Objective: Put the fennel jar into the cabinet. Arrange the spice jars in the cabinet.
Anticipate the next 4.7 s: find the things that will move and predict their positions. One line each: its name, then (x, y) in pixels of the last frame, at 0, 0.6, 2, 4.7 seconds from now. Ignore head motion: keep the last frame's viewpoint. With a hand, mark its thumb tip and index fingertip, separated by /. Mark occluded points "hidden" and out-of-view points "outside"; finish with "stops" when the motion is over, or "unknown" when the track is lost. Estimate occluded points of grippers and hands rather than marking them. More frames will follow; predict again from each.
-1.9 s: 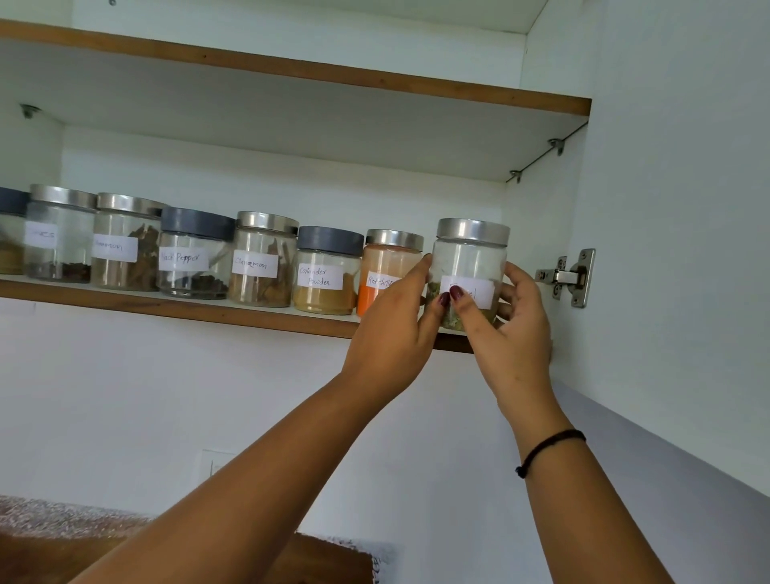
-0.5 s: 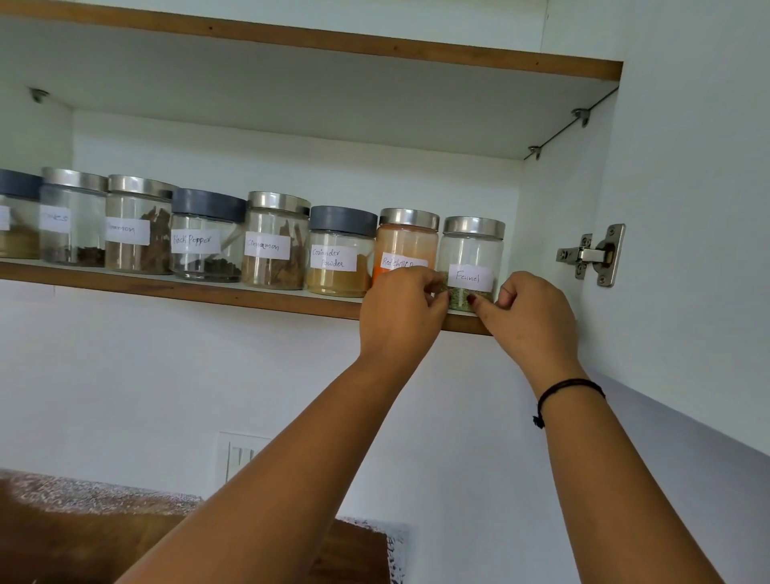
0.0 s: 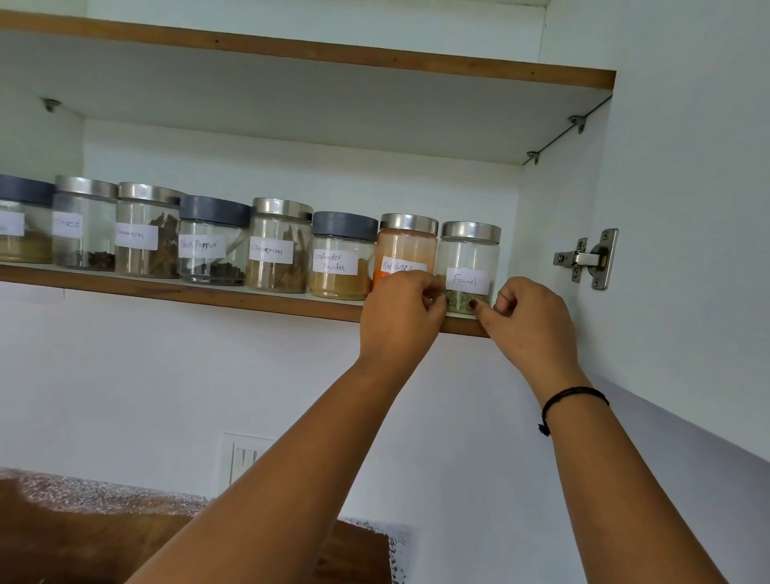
black pepper jar with steel lid: hidden outside outside (38, 227)
garam masala jar with grey lid: (24, 219) (24, 219) (24, 219) (101, 232)
left hand: (442, 290)/(442, 279) (396, 268)/(405, 276) outside (68, 187)/(80, 184)
right hand: (479, 300)/(500, 313) (472, 281)/(467, 288) outside (95, 207)/(70, 202)

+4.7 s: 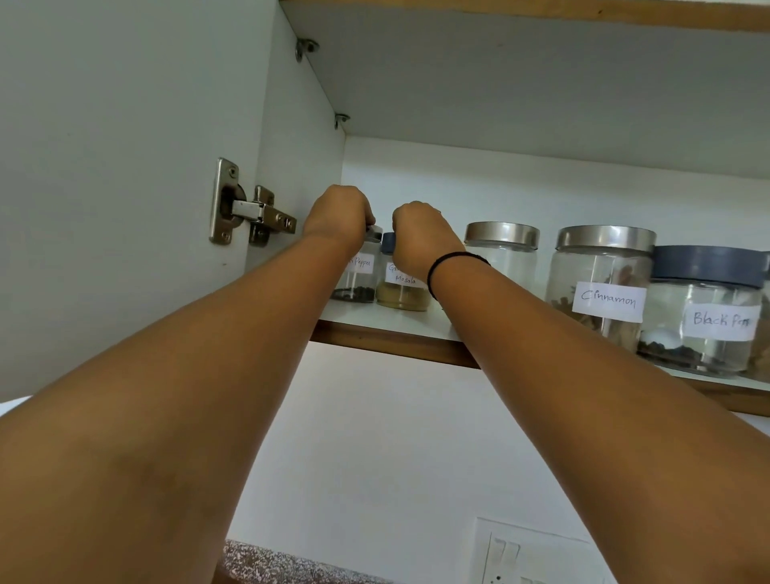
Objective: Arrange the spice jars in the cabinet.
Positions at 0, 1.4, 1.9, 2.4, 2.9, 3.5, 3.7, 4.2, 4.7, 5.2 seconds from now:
black pepper jar with steel lid: (357, 270) (364, 247) stops
cloves jar with steel lid: (499, 263) (499, 263) (499, 263) (494, 279) (492, 278) (484, 279) (479, 278) (469, 278) (462, 279) (459, 278)
cinnamon jar with steel lid: (600, 289) (600, 289) (600, 289) (599, 292) (590, 293) (542, 289) (536, 289) (521, 287) (514, 286) (511, 286)
left hand: (362, 218)/(364, 214) (361, 212)/(372, 197) (424, 209)/(434, 194) (501, 212)/(493, 222) (495, 227)/(494, 215) (493, 236)/(484, 229) (490, 239)/(480, 232) (481, 239)/(473, 231) (474, 241)/(465, 237) (468, 245)/(464, 243)
right hand: (406, 244)/(404, 240) (399, 211)/(394, 204) (505, 166)/(495, 177) (604, 182)/(597, 197) (587, 220)/(590, 230) (556, 235)/(543, 233) (554, 233)/(538, 232) (542, 243)/(523, 244) (524, 242)/(518, 234) (522, 252)/(515, 241)

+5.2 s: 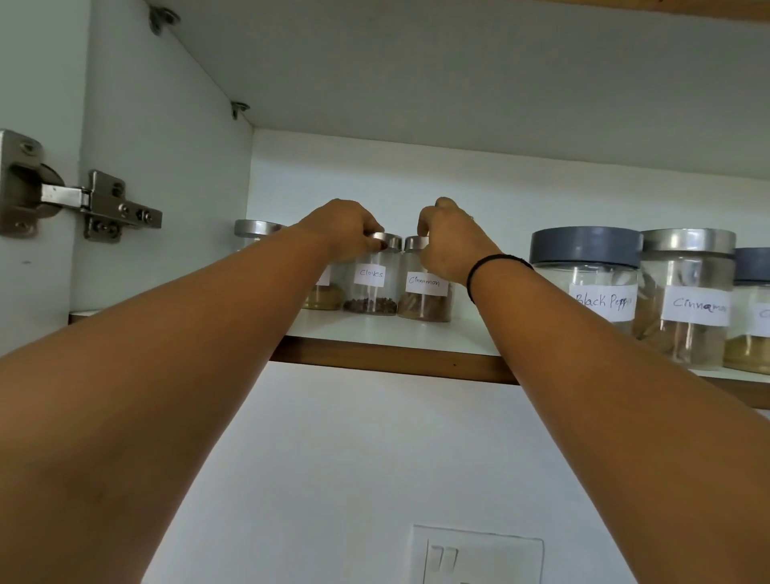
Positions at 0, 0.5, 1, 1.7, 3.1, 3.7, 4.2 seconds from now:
cloves jar with steel lid: (373, 275) (373, 275) (379, 257) stops
black pepper jar with grey lid: (586, 287) (586, 287) (586, 287) (586, 287) (536, 289) (513, 288) (506, 287)
cinnamon jar with steel lid: (685, 297) (685, 297) (685, 297) (685, 297) (590, 297) (555, 293) (545, 293)
left hand: (381, 240)/(380, 238) (381, 241)/(379, 235) (376, 219)/(366, 233) (552, 225)/(567, 230) (532, 251)/(528, 247) (509, 253)/(504, 252) (500, 255)/(496, 253)
right hand: (432, 244)/(427, 234) (438, 246)/(420, 234) (436, 241)/(428, 227) (571, 171)/(558, 176) (612, 241)/(585, 240) (576, 246)/(552, 245) (567, 247)/(544, 245)

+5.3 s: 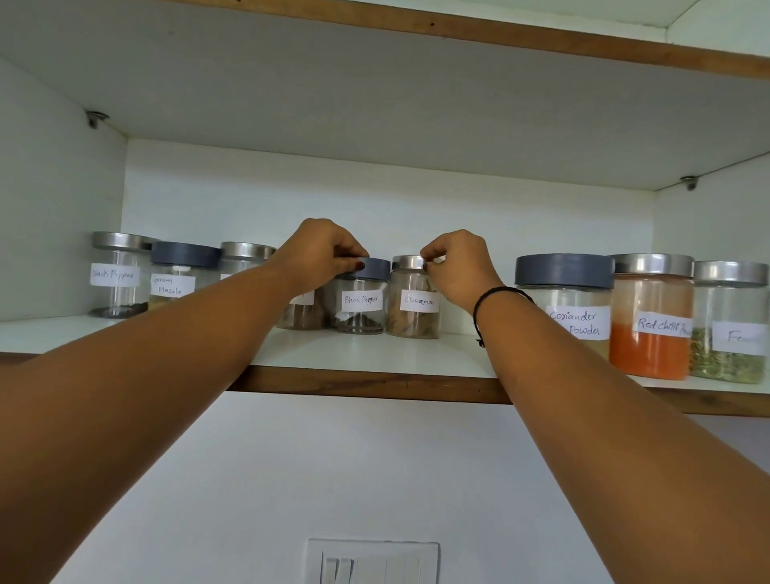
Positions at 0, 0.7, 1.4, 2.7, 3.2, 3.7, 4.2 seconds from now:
black pepper jar with grey lid: (361, 296) (377, 282) stops
cinnamon jar with steel lid: (414, 297) (414, 298) (437, 302) stops
coriander powder jar with grey lid: (564, 309) (564, 309) (564, 309) (560, 313) (533, 309) (513, 308) (507, 308)
red chilli powder jar with steel lid: (651, 317) (651, 317) (651, 317) (607, 314) (568, 312) (541, 308) (529, 306)
left hand: (358, 264)/(363, 252) (358, 252)/(361, 233) (512, 245)/(501, 220) (542, 265)/(536, 257) (514, 268)/(510, 261) (494, 271)/(490, 265) (486, 272)/(482, 267)
right hand: (437, 263)/(430, 263) (437, 270)/(431, 258) (554, 190)/(542, 200) (630, 248)/(610, 249) (593, 261)/(573, 259) (564, 267)/(550, 262) (551, 275)/(536, 272)

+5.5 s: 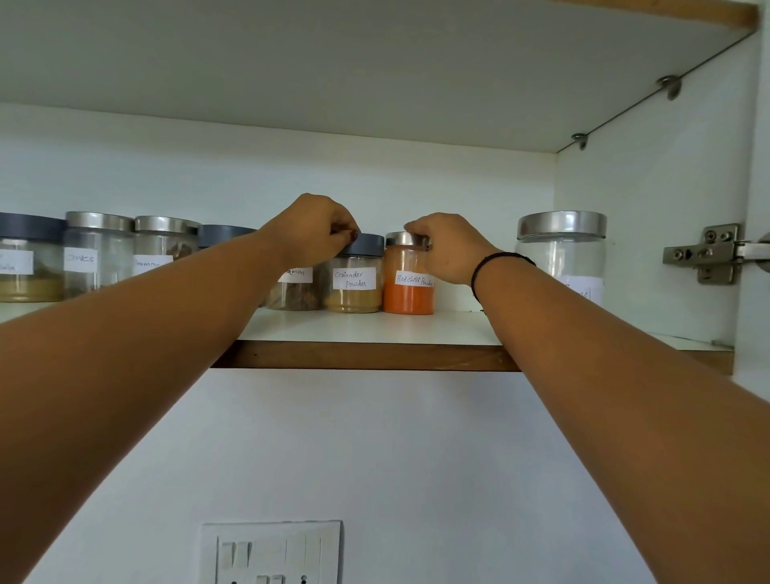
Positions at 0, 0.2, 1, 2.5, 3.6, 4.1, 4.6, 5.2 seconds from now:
fennel jar with steel lid: (562, 265) (562, 265) (562, 265) (498, 276) (471, 277) (475, 271) stops
coriander powder jar with grey lid: (355, 273) (355, 274) (409, 242) stops
left hand: (345, 230)/(354, 229) (344, 229)/(355, 230) (459, 225)/(454, 211) (490, 252)/(489, 230) (459, 245)/(466, 234) (462, 217)/(464, 183) (463, 192)/(465, 174) (324, 89)/(329, 88)
right hand: (424, 252)/(416, 239) (423, 253)/(415, 239) (469, 173)/(450, 148) (532, 249)/(504, 236) (506, 257)/(489, 252) (484, 219)/(488, 234) (474, 189)/(471, 209) (337, 94)/(347, 138)

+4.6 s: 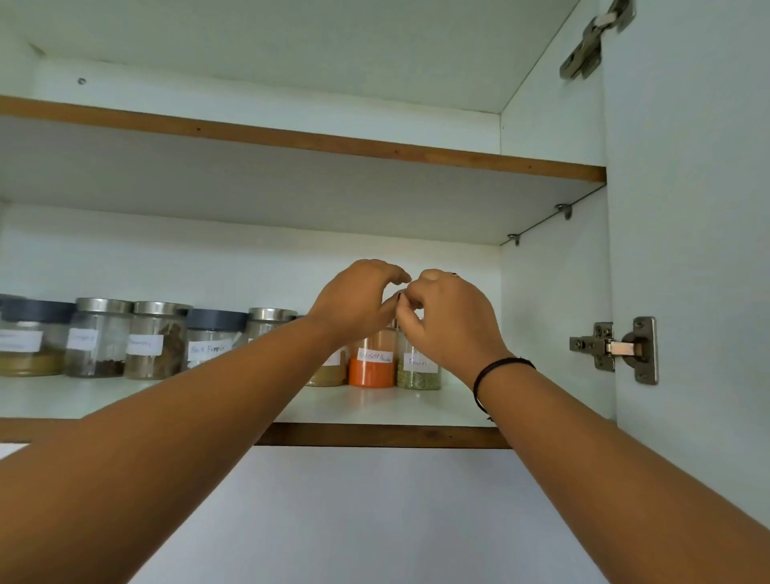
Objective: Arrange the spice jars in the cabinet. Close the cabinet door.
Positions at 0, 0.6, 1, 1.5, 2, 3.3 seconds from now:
left hand: (404, 290)/(409, 274) (278, 242)/(287, 232) (44, 189)/(94, 177) unknown
right hand: (406, 293)/(408, 306) (279, 256)/(290, 278) outside/(9, 266) unknown

